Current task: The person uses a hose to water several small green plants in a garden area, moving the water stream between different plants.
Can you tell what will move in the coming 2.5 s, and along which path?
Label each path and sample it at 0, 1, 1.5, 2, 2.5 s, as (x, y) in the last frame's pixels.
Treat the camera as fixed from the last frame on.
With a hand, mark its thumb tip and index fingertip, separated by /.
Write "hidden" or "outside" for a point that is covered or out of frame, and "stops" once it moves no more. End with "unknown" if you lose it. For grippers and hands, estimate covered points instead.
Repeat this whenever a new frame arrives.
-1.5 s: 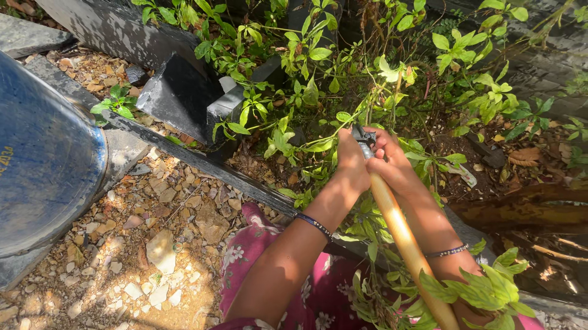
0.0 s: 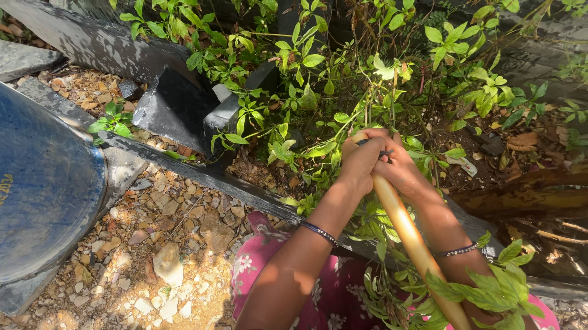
yellow garden hose with black-wrapped tip: (399, 220) (407, 198) (418, 194) (417, 192) (409, 182)
left hand: (384, 143)/(386, 134) (364, 120)/(389, 118) (367, 128)/(391, 126) (363, 120)/(383, 115) (354, 108)/(381, 108)
right hand: (369, 161)/(363, 136) (375, 142)/(376, 125) (384, 143)/(383, 123) (378, 130)/(373, 112) (404, 86)/(374, 99)

